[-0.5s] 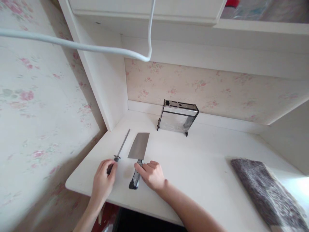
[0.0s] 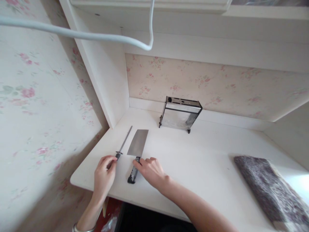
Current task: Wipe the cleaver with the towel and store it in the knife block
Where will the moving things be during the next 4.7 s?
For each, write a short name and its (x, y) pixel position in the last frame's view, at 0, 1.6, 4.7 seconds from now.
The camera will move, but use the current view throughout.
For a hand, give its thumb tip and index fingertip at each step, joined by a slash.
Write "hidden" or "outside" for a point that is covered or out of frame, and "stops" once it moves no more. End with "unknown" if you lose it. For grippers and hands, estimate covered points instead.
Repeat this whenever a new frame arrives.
gray-brown patterned towel: (270, 190) (269, 188) (164, 162)
metal knife block with black frame: (180, 115) (180, 115) (154, 108)
left hand: (115, 160)/(117, 160) (117, 161)/(117, 162) (142, 98)/(142, 95)
right hand: (141, 166)/(136, 162) (256, 184)/(259, 178) (168, 102)/(166, 102)

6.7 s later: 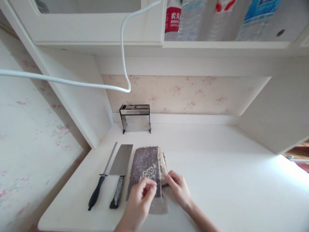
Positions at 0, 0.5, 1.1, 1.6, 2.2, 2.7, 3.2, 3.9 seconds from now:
left hand: (156, 188)/(156, 190) (165, 211)/(162, 215) (164, 209)/(165, 215) (165, 209)/(165, 215) (165, 209)/(165, 215) (165, 207)/(165, 213) (166, 208)/(165, 215) (163, 214)/(164, 209)
right hand: (165, 174)/(170, 185) (160, 188)/(167, 199) (161, 187)/(167, 198) (161, 187)/(166, 198) (161, 187)/(166, 198) (161, 187)/(165, 198) (162, 187)/(166, 199) (171, 175)/(168, 182)

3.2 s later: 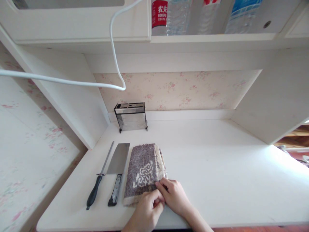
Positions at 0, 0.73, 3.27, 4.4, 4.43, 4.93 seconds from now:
gray-brown patterned towel: (145, 172) (145, 172) (145, 172) (154, 171) (160, 169) (228, 163)
metal knife block with black frame: (131, 117) (131, 117) (163, 116) stops
left hand: (162, 202)/(161, 209) (159, 208)/(160, 204) (149, 113)/(154, 116) (119, 181)/(114, 178) (120, 181)/(114, 179) (124, 177)/(122, 182)
right hand: (158, 183)/(162, 194) (167, 171)/(164, 178) (173, 126)/(176, 120) (161, 169)/(160, 163) (167, 167)/(166, 161) (223, 166)/(229, 157)

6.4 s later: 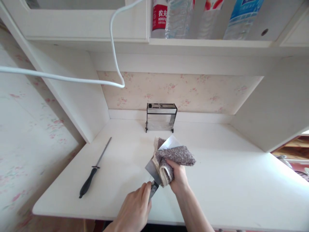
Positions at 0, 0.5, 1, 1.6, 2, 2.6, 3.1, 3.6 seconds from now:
steel cleaver with dark handle: (155, 169) (155, 171) (146, 154) (163, 149) (163, 173) (165, 180) (165, 155) (160, 160)
gray-brown patterned towel: (170, 159) (189, 150) (189, 156) (169, 165) (183, 157) (207, 152) (185, 167) (171, 160)
left hand: (146, 197)/(154, 184) (133, 200)/(143, 188) (130, 188)/(140, 183) (146, 180)/(151, 196) (146, 184)/(151, 199) (146, 191)/(147, 202) (157, 183)/(157, 181) (150, 190)/(158, 180)
right hand: (165, 159)/(168, 155) (187, 147)/(186, 145) (198, 157)/(191, 155) (162, 173)/(164, 169) (177, 159)/(178, 153) (207, 149)/(203, 147) (180, 170)/(177, 168) (166, 154)/(166, 153)

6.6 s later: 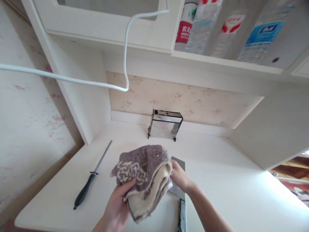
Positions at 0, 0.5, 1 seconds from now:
honing steel with black handle: (95, 171) (115, 167) (130, 164)
gray-brown patterned towel: (144, 177) (74, 174) (82, 173)
left hand: (136, 179)/(141, 176) (55, 181)/(58, 168) (55, 179)/(71, 165)

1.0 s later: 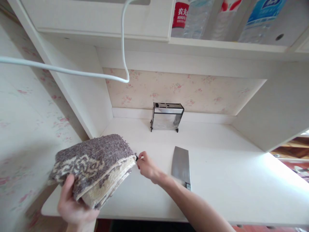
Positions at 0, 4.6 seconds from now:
honing steel with black handle: (137, 157) (162, 171)
gray-brown patterned towel: (94, 168) (132, 166)
left hand: (71, 174)/(83, 161) (131, 168)/(133, 162)
right hand: (138, 164)/(136, 160) (182, 202)/(181, 190)

